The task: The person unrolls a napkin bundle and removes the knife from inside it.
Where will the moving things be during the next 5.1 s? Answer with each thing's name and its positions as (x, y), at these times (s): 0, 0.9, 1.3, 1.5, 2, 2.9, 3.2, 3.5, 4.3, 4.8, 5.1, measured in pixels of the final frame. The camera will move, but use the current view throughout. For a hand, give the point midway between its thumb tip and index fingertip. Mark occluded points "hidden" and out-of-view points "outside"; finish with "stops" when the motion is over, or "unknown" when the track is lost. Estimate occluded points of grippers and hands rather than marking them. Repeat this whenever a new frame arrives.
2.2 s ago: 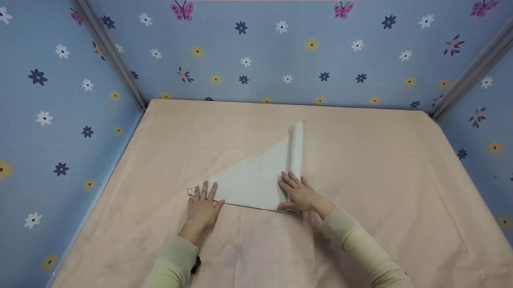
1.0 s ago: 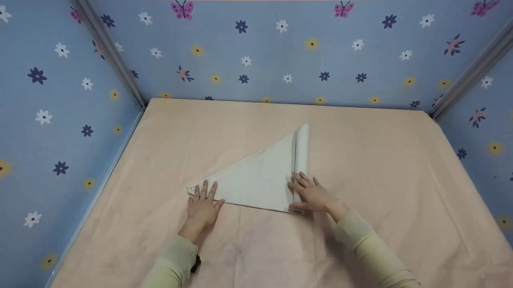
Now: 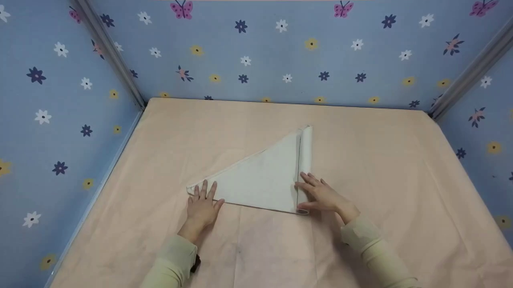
right hand: (291, 190) (300, 192) (304, 192) (307, 192) (305, 190) (288, 187) (286, 189) (287, 189) (292, 190) unknown

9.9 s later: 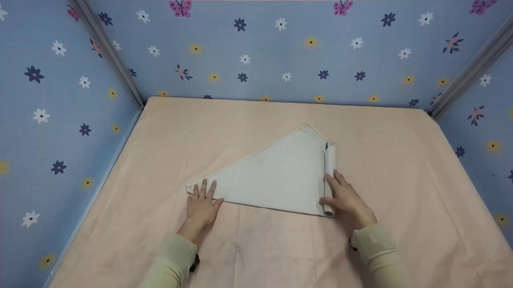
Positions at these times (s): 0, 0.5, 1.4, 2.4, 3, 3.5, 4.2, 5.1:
dark table knife: (326, 146) (331, 148) (333, 150) (333, 151) (334, 151) (336, 151) (339, 153) (343, 156)
right hand: (317, 183) (322, 183) (327, 183) (317, 183) (320, 184) (324, 184) (331, 184) (340, 186)

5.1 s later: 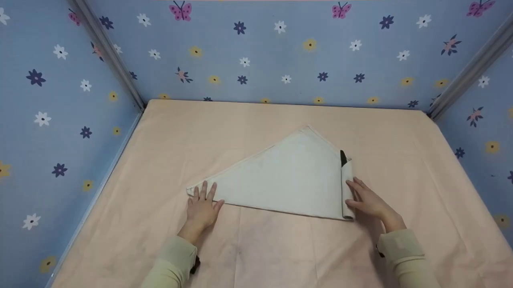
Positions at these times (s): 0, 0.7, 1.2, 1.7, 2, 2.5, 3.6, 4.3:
dark table knife: (343, 158) (343, 158) (343, 158) (344, 159) (345, 159) hidden (350, 163) (356, 166)

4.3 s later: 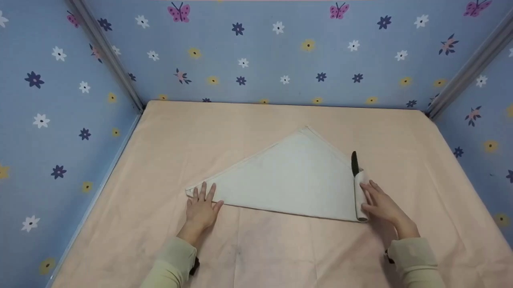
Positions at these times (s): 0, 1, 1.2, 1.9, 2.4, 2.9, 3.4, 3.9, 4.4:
dark table knife: (355, 166) (356, 168) (355, 168) (356, 169) (356, 170) (359, 170) (361, 171) (362, 172) (366, 174)

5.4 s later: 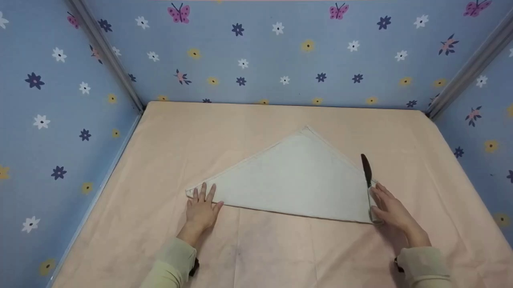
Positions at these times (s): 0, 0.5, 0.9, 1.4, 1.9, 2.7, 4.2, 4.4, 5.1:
dark table knife: (368, 176) (368, 177) (369, 177) (370, 178) (375, 178) (377, 180) stops
right hand: (365, 193) (359, 196) (359, 197) (361, 197) (366, 198) (374, 198) (368, 197) (368, 197) (373, 198)

